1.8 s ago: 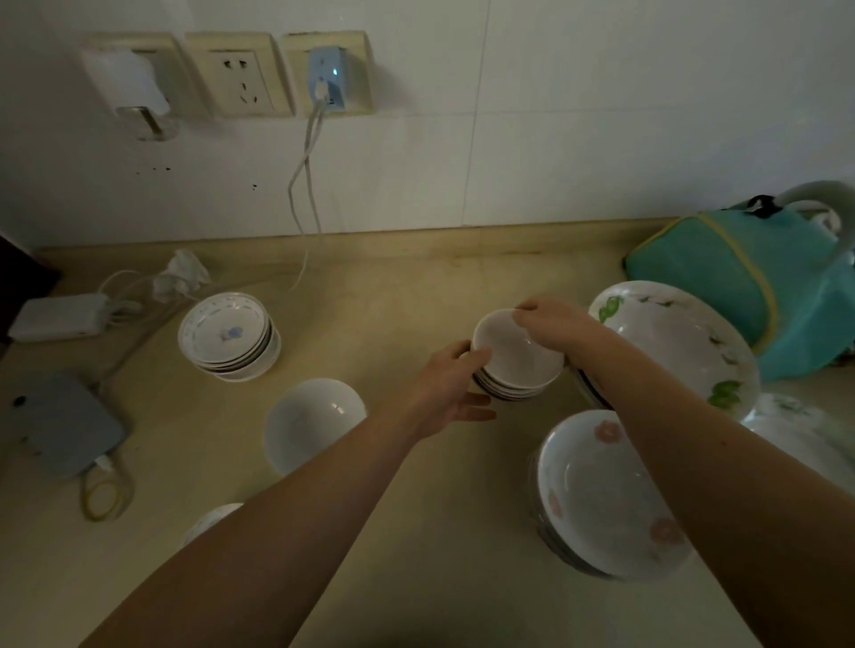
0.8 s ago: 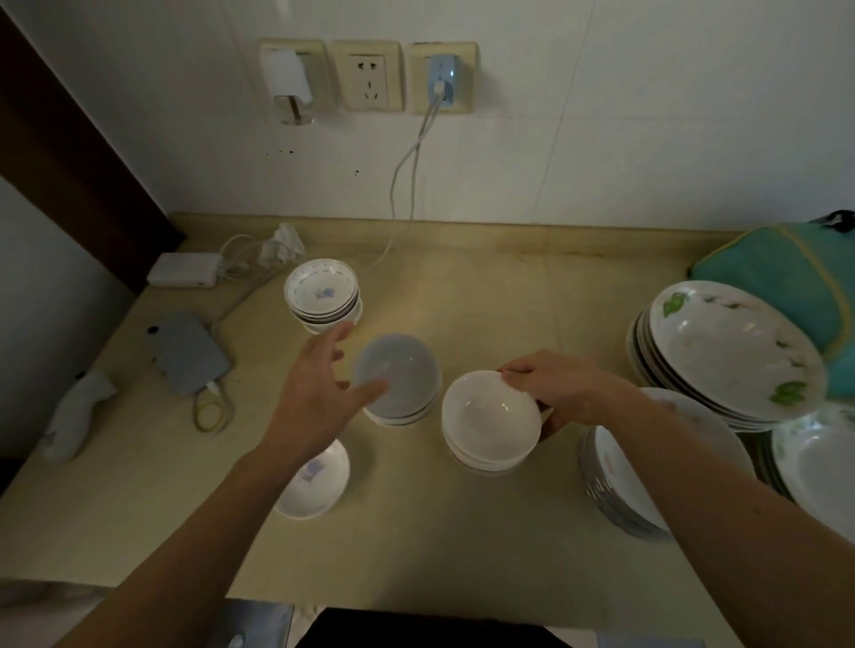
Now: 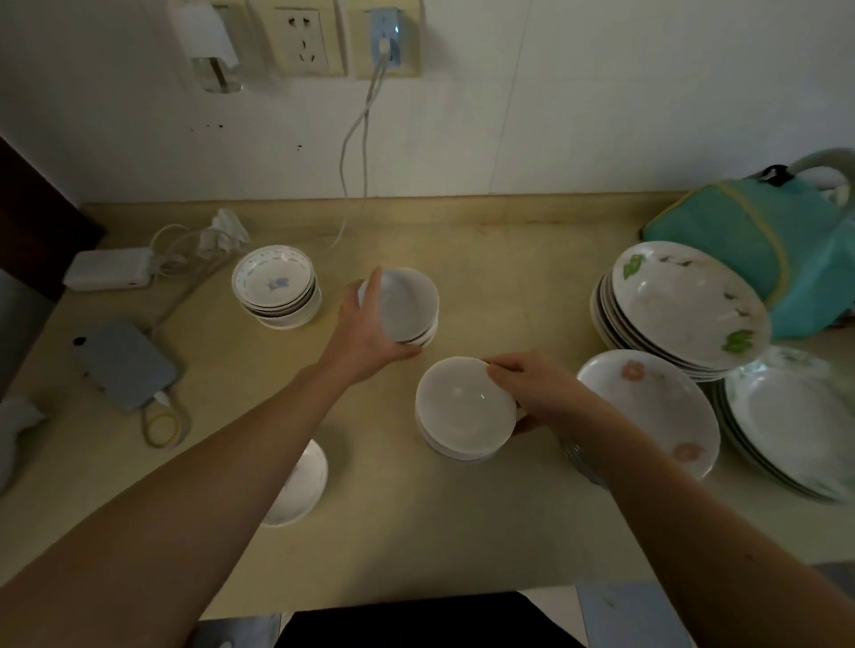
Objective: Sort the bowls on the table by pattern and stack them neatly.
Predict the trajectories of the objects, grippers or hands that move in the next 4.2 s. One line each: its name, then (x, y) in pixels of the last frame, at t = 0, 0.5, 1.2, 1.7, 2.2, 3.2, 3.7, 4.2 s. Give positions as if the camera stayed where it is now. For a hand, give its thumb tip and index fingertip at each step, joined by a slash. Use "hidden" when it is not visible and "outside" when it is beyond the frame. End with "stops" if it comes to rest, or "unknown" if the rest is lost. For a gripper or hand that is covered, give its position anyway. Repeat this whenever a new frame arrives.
stack of small white bowls: (465, 406) (430, 407) (405, 407) (384, 402) (398, 408) (372, 401) (384, 409) (402, 405)
left hand: (424, 353)/(378, 269) (394, 355)/(376, 296) (429, 450)/(402, 348) (384, 412)/(364, 333) (421, 448)/(393, 349) (357, 374)/(345, 330) (399, 418)/(368, 336) (423, 429)/(397, 341)
right hand: (488, 366)/(472, 367) (461, 374)/(443, 379) (443, 389)/(420, 389) (422, 458)/(429, 380) (403, 449)/(421, 379) (397, 461)/(422, 381) (391, 463)/(417, 377) (404, 451)/(418, 380)

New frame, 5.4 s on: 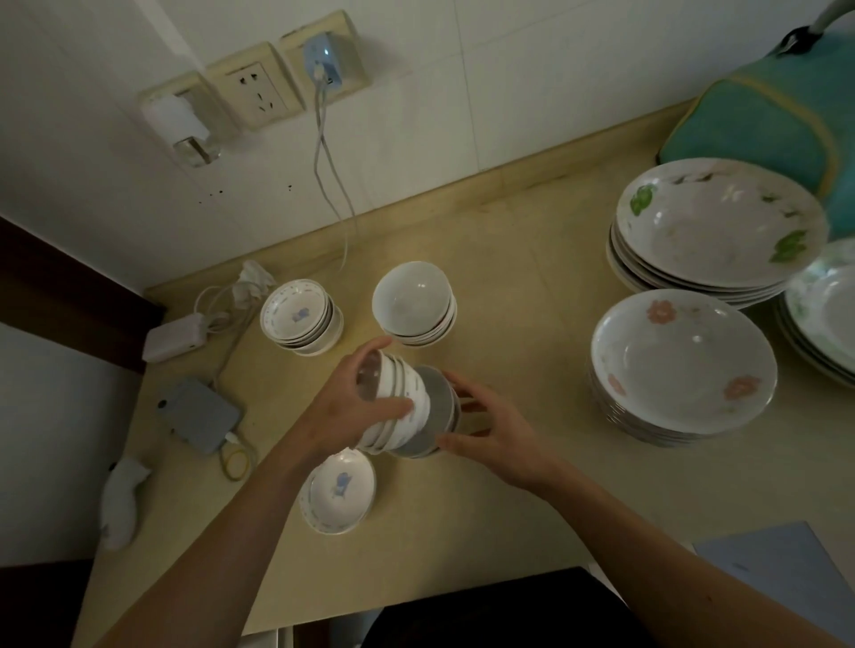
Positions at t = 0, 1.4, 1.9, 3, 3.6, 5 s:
stack of small white bowls: (393, 402) (424, 389) (411, 384) (385, 399) (354, 404) (324, 371)
left hand: (413, 406)/(397, 339) (444, 434)/(407, 337) (428, 423)/(399, 339) (449, 428)/(414, 338) (437, 430)/(416, 346) (402, 387)/(372, 327)
right hand: (437, 436)/(440, 369) (421, 445)/(432, 371) (409, 440)/(414, 362) (436, 447)/(420, 377) (420, 447)/(420, 367) (503, 402)/(483, 379)

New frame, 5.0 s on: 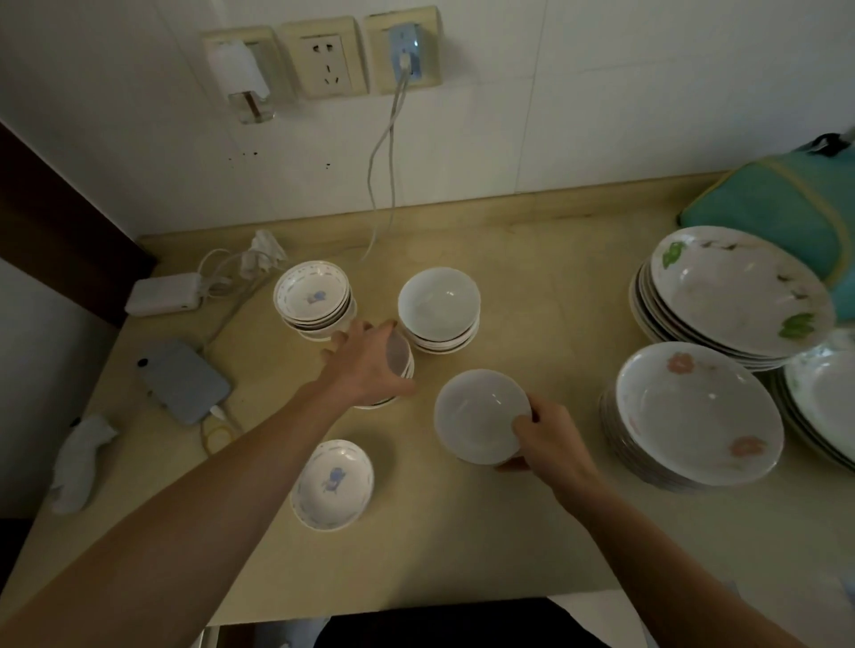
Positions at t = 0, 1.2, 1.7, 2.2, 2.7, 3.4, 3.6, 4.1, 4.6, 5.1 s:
stack of small white bowls: (389, 365) (374, 366) (374, 366) (374, 366) (374, 366) (369, 376) (366, 377) (421, 390) (466, 406) (449, 407)
plain pale white bowl: (481, 415) (531, 322) (527, 332) (491, 376) (482, 397) (471, 406) (468, 406) (467, 418) (454, 446) (450, 449)
plain white bowl: hidden (484, 419) (470, 420) (354, 341) (366, 353) (370, 353) (364, 361) (401, 377) (455, 389) (445, 394)
left hand: (416, 390)/(390, 324) (405, 358)/(400, 358) (425, 423)/(438, 421) (325, 369)/(330, 370) (325, 371)/(340, 366) (356, 378)/(358, 373) (349, 389)/(356, 375) (380, 401)/(396, 393) (426, 397)/(432, 377) (418, 403)/(409, 381)
right hand: (517, 423)/(498, 396) (574, 337)/(573, 325) (568, 346)/(566, 334) (530, 382)/(531, 371) (523, 403)/(520, 394) (509, 413)/(505, 404) (507, 413)/(502, 401) (490, 401)/(482, 404) (487, 367)/(468, 362) (479, 374)/(462, 368)

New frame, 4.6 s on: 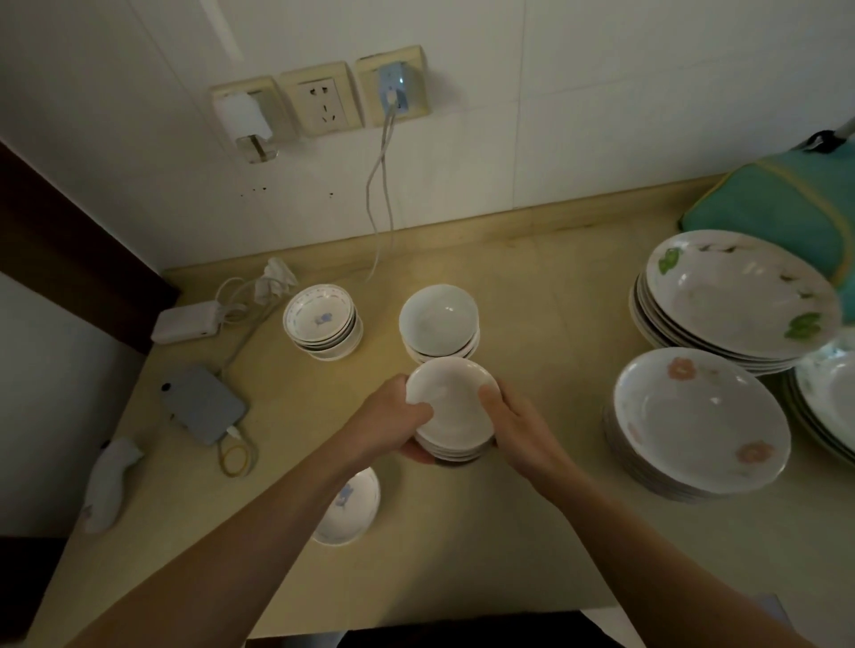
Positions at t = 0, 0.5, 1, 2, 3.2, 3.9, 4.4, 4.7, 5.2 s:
stack of small white bowls: (452, 417) (440, 419) (486, 407) (524, 357) stops
plain pale white bowl: (454, 458) (451, 462) (492, 451) hidden hidden hidden hidden hidden hidden
plain white bowl: (452, 402) (444, 408) (489, 397) (526, 349) stops
small dish with blue motif: (319, 313) (319, 313) (319, 313) (319, 313) (323, 320) (385, 403) (453, 415) (452, 419) (451, 411)
left hand: (425, 411)/(431, 391) (418, 417)/(410, 396) (457, 379)/(473, 404) (343, 338)/(345, 330) (338, 361)/(320, 293) (398, 449)/(386, 359) (467, 470)/(453, 366) (465, 471)/(458, 407) (429, 421)/(441, 410)
right hand: (483, 379)/(466, 375) (476, 386)/(460, 381) (528, 391)/(513, 398) (428, 407)/(421, 408) (345, 323)/(335, 314) (415, 408)/(414, 392) (483, 422)/(478, 406) (485, 423)/(484, 407) (490, 420)/(488, 409)

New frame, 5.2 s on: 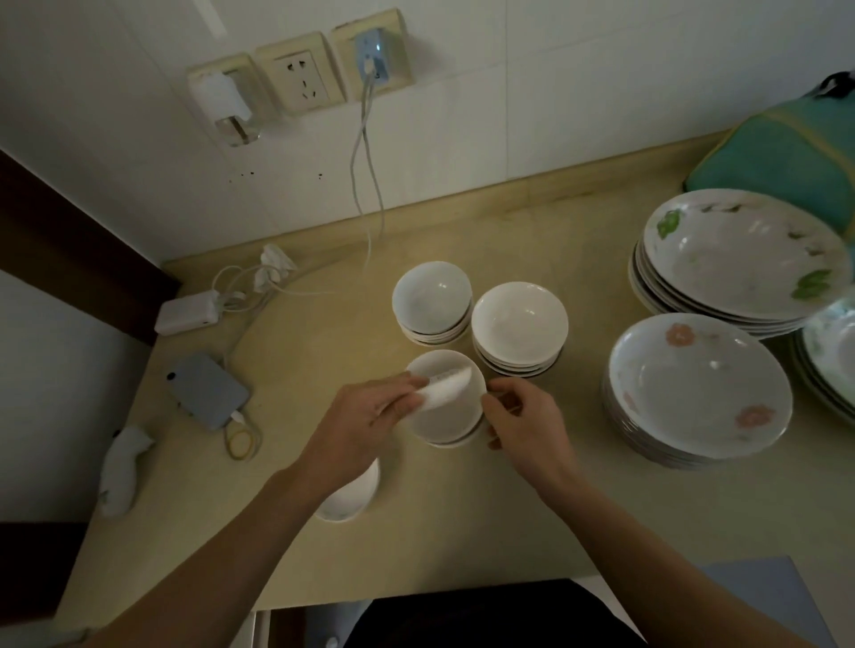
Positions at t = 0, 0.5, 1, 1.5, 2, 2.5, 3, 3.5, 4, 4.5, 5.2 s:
small dish with blue motif: (442, 387) (380, 349) (326, 438) (330, 462) (336, 468) (326, 478) stops
small cream bowl: (448, 412) (438, 393) (432, 398) (428, 403) (390, 377) (332, 377) (322, 370) (333, 375) (327, 406) stops
small grey bowl: hidden hidden hidden hidden (443, 410) (443, 410) (443, 410) (446, 400) (426, 379) (361, 350) (341, 366)
white bowl with blue motif: hidden hidden hidden hidden hidden hidden hidden hidden (410, 422) (410, 422) (444, 390)
left hand: (420, 398)/(433, 386) (362, 359)/(370, 341) (338, 468)/(342, 466) (343, 501)/(350, 490) (349, 506)/(354, 494) (304, 396)/(317, 389) (315, 391)/(326, 383) (325, 392)/(336, 388) (313, 361)/(301, 364) (323, 378)/(341, 373) (306, 387)/(320, 385)
right hand: (485, 395)/(484, 384) (475, 397)/(470, 389) (475, 396)/(470, 386) (473, 389)/(469, 380) (460, 376)/(463, 375) (413, 359)/(386, 356) (464, 381)/(484, 413) (483, 407)/(494, 433) (456, 381)/(456, 401) (446, 355)/(443, 384) (490, 404)/(475, 407)

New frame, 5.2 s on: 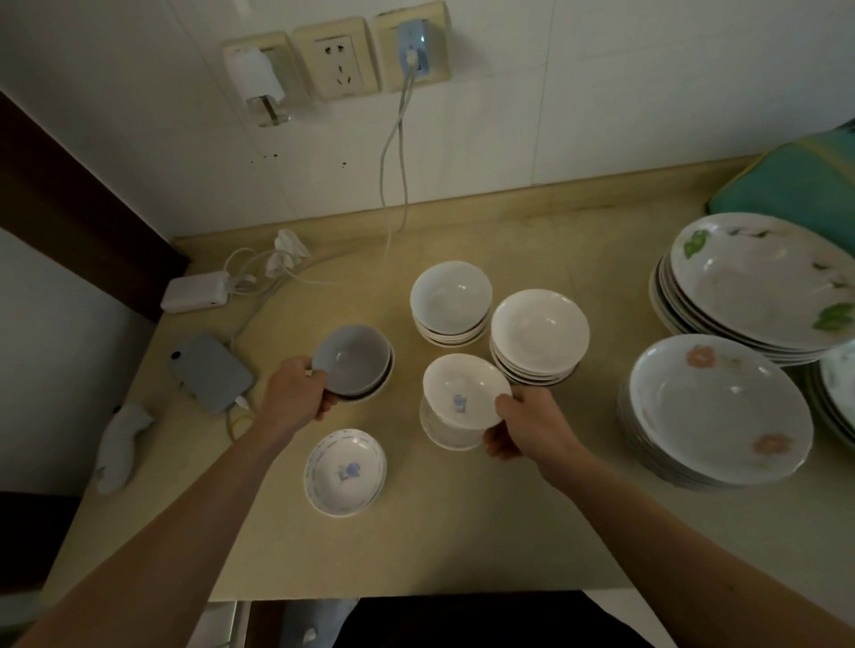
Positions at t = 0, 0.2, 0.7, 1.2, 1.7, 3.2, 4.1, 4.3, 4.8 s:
small cream bowl: (366, 394) (366, 394) (366, 394) (366, 394) (366, 394) (366, 394) (335, 402) (335, 400) (378, 361)
white bowl with blue motif: (466, 393) (466, 384) (477, 395) (506, 432) (516, 448) (399, 410) (336, 361) (336, 360) (321, 324)
small dish with blue motif: (449, 433) (449, 433) (449, 433) (449, 412) (440, 407) (342, 469) stops
left hand: (316, 378)/(330, 377) (316, 379)/(328, 377) (338, 354)/(327, 347) (427, 410)/(417, 413) (405, 418)/(421, 408) (305, 435)/(292, 428) (324, 365)/(337, 352) (327, 361)/(340, 354) (326, 313)/(337, 303)
right hand: (504, 410)/(488, 411) (504, 410)/(491, 410) (516, 423)/(510, 428) (543, 449)/(528, 455) (547, 462)/(531, 467) (456, 410)/(439, 391) (395, 364)/(390, 359) (389, 370)/(387, 371) (405, 341)/(391, 330)

